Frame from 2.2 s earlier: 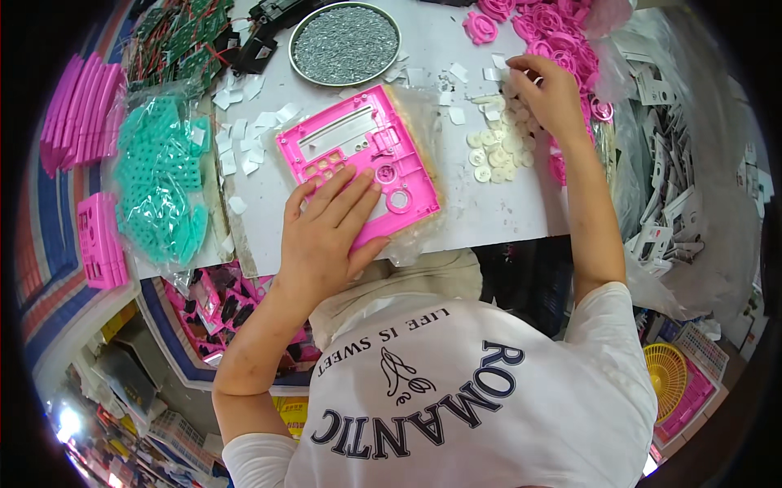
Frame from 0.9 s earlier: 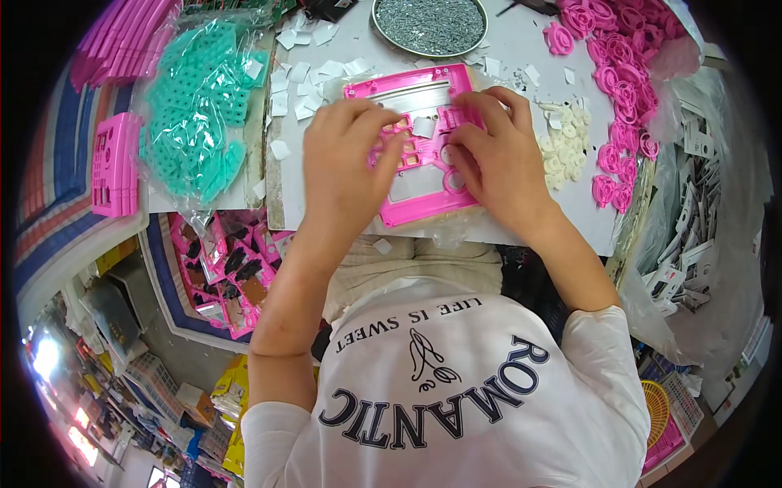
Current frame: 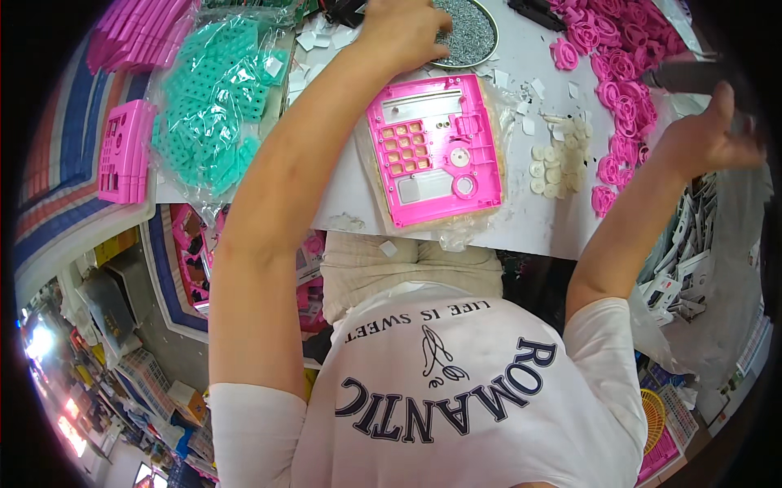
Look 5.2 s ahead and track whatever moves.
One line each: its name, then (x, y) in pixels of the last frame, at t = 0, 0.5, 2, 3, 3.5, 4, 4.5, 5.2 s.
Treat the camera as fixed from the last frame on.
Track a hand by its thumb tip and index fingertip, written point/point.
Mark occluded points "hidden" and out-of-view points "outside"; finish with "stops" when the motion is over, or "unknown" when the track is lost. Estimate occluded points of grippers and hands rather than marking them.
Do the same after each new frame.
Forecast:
gray electric screwdriver: (703, 77) (635, 60) (597, 146) (656, 136) (680, 121) hidden hidden hidden
teal rubber keypad: hidden hidden hidden hidden (253, 97) (384, 178) (446, 190) (404, 151)
left hand: (440, 39)/(435, 32) (435, 11)/(420, 10) (450, 188)/(456, 167) (273, 102)/(250, 102) (243, 114)/(239, 117) (353, 175)/(373, 175) (353, 210)/(353, 207) (337, 197)/(336, 195)

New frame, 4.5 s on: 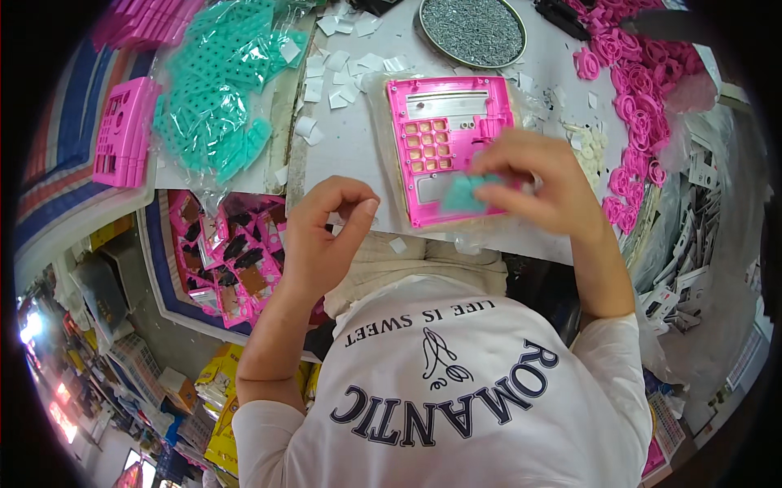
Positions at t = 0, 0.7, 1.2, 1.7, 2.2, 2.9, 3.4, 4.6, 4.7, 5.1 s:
teal rubber keypad: (470, 193) (428, 148) stops
circuit board with wires: hidden hidden hidden hidden outside (288, 61) (291, 95) (315, 110) (327, 108) (330, 119)
left hand: (369, 205)/(368, 202) (353, 192)/(352, 189) outside outside outside (205, 67)/(221, 24) (247, 121)/(281, 97) (293, 136)/(337, 97) (304, 136)/(345, 99) (320, 139)/(354, 92)
right hand: (479, 197)/(474, 176) (435, 222)/(423, 141) (427, 235)/(417, 141) (423, 231)/(415, 143) (438, 211)/(419, 138) (409, 138)/(431, 20) (432, 155)/(433, 118) (446, 157)/(456, 106) (424, 145)/(427, 105) (437, 175)/(436, 158)

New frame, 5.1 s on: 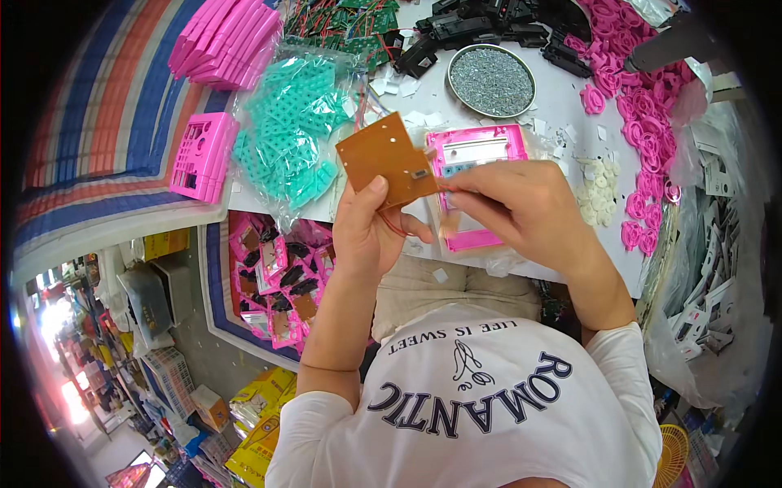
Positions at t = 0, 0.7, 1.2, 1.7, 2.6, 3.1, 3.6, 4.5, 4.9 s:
gray electric screwdriver: (674, 45) (674, 45) (674, 45) (674, 45) (674, 45) (674, 45) (674, 45) (640, 151) (631, 171)
circuit board with wires: (385, 161) (487, 242) (480, 186) (471, 182) stops
left hand: (378, 175)/(401, 142) (475, 257)/(494, 236) (463, 252)/(448, 204) (451, 266)/(445, 231) (445, 244)/(437, 220) (465, 253)/(463, 203) (502, 76)/(495, 74) (498, 191)/(504, 186) (507, 194)/(506, 192)
right hand: (461, 201)/(460, 188) (514, 224)/(497, 228) (483, 171)/(482, 166) (467, 166)/(472, 156) (462, 167)/(473, 154) (485, 213)/(475, 175) (481, 231)/(471, 185) (614, 154)/(600, 90) (585, 175)/(594, 130)

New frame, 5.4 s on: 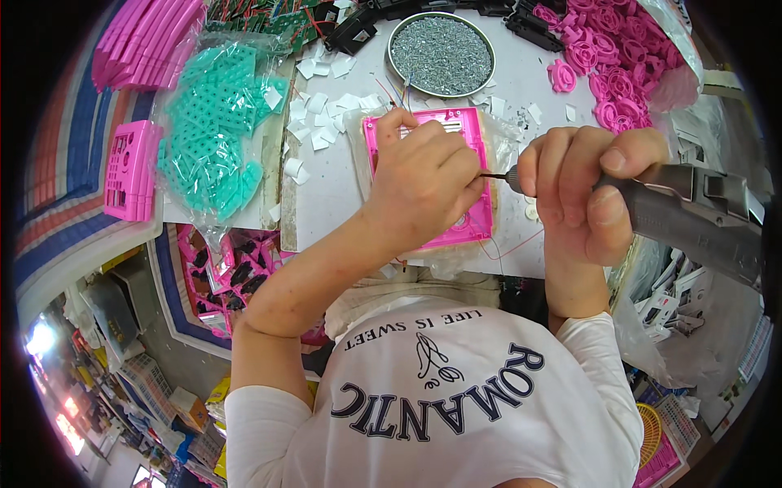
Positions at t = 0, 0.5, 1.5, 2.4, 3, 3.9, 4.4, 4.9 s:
gray electric screwdriver: (654, 207) (634, 159) (536, 133) (577, 180) (527, 209) (523, 111) (509, 89) (719, 91)
left hand: (476, 175)/(472, 172) (451, 44)/(440, 45) (415, 208)/(425, 194) (439, 42)/(430, 46) (418, 114)/(416, 105) (404, 225)/(400, 215) (414, 239)/(409, 221) (405, 192)/(406, 202)
right hand: (603, 205)/(618, 145) (561, 147)/(578, 109) (417, 160)/(424, 127) (452, 202)/(467, 156) (403, 236)/(412, 203) (379, 145)/(388, 123) (372, 150)/(375, 92) (455, 205)/(438, 187)

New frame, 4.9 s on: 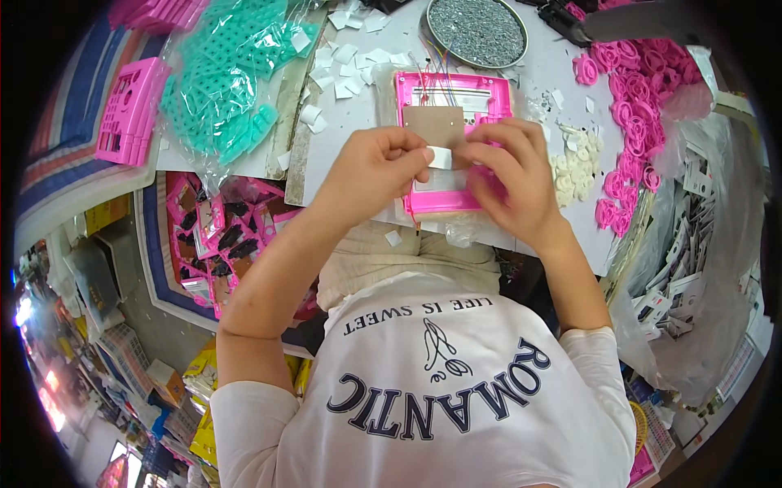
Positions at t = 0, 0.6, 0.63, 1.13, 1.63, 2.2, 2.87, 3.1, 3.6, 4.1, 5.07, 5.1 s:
left hand: (430, 151)/(428, 162) (423, 173)/(423, 173) (420, 171)/(419, 166) (425, 176)/(423, 168) (419, 180)/(422, 171) (420, 174)/(419, 171) (430, 174)/(431, 172) (423, 170)/(425, 157) (421, 180)/(429, 170) (380, 141)/(361, 127) (431, 189)/(434, 176) (431, 193)/(439, 178)
right hand: (479, 171)/(468, 147) (454, 167)/(447, 155) (453, 166)/(447, 154) (452, 174)/(445, 167) (457, 175)/(449, 168) (458, 167)/(453, 144) (446, 196)/(446, 186) (445, 197)/(443, 184) (443, 201)/(441, 188) (446, 207)/(435, 184) (455, 209)/(453, 187) (456, 202)/(456, 180)

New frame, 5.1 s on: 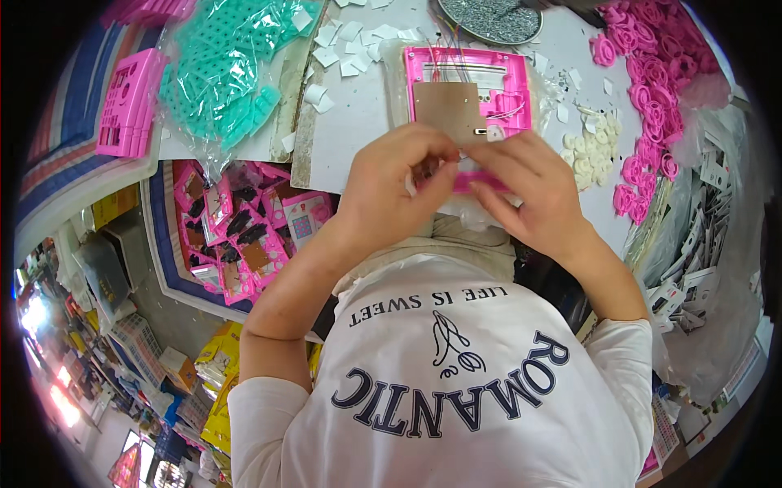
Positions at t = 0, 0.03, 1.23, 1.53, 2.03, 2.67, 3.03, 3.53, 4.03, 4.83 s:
left hand: (445, 170)/(448, 155) (445, 173)/(453, 157) (426, 188)/(437, 161) (425, 189)/(437, 160) (485, 225)/(510, 189) (486, 219)/(507, 190) (442, 50)/(433, 27) (427, 42)/(415, 33) (468, 89)/(469, 77) (473, 82)/(472, 77)
right hand: (471, 191)/(468, 167) (472, 183)/(471, 160) (513, 195)/(515, 185) (517, 189)/(519, 180) (510, 191)/(517, 179) (459, 66)/(475, 63) (468, 76)/(477, 71) (462, 140)/(449, 105) (501, 75)/(485, 55) (493, 135)/(495, 126)

